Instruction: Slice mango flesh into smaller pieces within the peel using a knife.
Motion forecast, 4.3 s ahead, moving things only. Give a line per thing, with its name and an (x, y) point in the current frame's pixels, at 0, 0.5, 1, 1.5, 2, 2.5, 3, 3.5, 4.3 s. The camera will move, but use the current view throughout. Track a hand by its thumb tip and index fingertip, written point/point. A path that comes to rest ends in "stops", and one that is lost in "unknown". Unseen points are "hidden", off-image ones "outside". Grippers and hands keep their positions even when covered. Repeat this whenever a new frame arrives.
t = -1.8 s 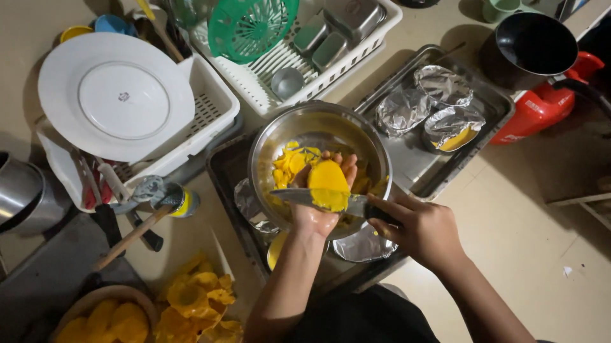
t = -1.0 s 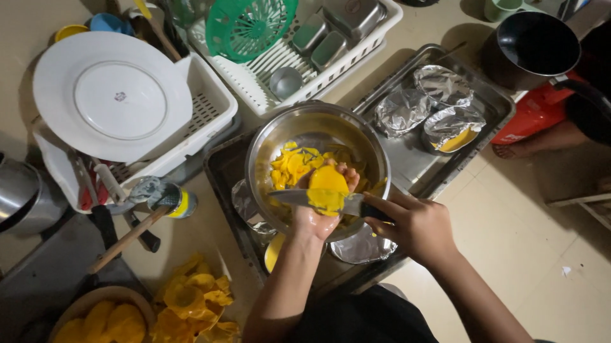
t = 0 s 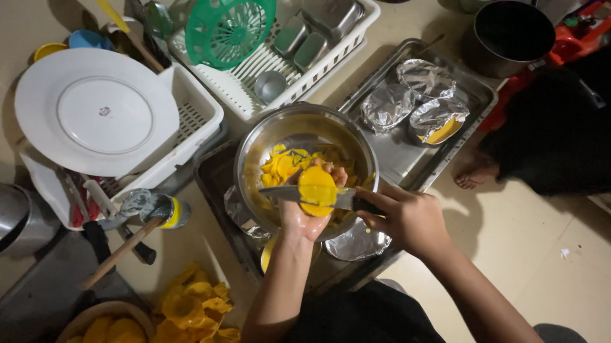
black-handled kitchen knife: (336, 197) (327, 193) (329, 191) (331, 186) (334, 196) (338, 201) (337, 196) stops
left hand: (301, 167)/(315, 165) (297, 168)/(315, 166) (299, 170)/(316, 166) (302, 171)/(315, 167) (292, 168)/(313, 151) (293, 167)/(312, 153) (296, 169)/(316, 159) (295, 166)/(315, 160) (297, 167)/(318, 156)
right hand: (358, 216)/(358, 193) (351, 212)/(351, 188) (350, 208)/(351, 185) (350, 203)/(353, 181) (355, 214)/(356, 193) (359, 219)/(357, 198) (356, 213)/(356, 192) (353, 210)/(353, 187) (358, 211)/(358, 191)

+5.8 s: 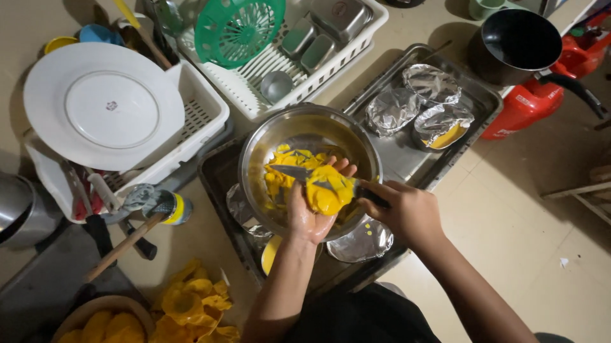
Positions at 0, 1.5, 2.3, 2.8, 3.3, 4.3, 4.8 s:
black-handled kitchen knife: (342, 184) (371, 170) (388, 151) (333, 204) (339, 203) (336, 190) (336, 195)
peeled mango piece: (326, 191) (293, 178) (310, 180) (305, 177) (311, 178) (321, 188) (317, 184)
left hand: (305, 172)/(334, 159) (295, 159)/(289, 143) (285, 168)/(301, 142) (282, 163)/(305, 149) (292, 161)/(310, 152) (302, 166)/(323, 160) (296, 167)/(319, 153)
right hand: (361, 204)/(363, 183) (384, 206)/(390, 191) (364, 180)/(369, 175) (354, 228)/(352, 203) (360, 227)/(357, 199) (356, 213)/(357, 186) (357, 219)/(358, 195)

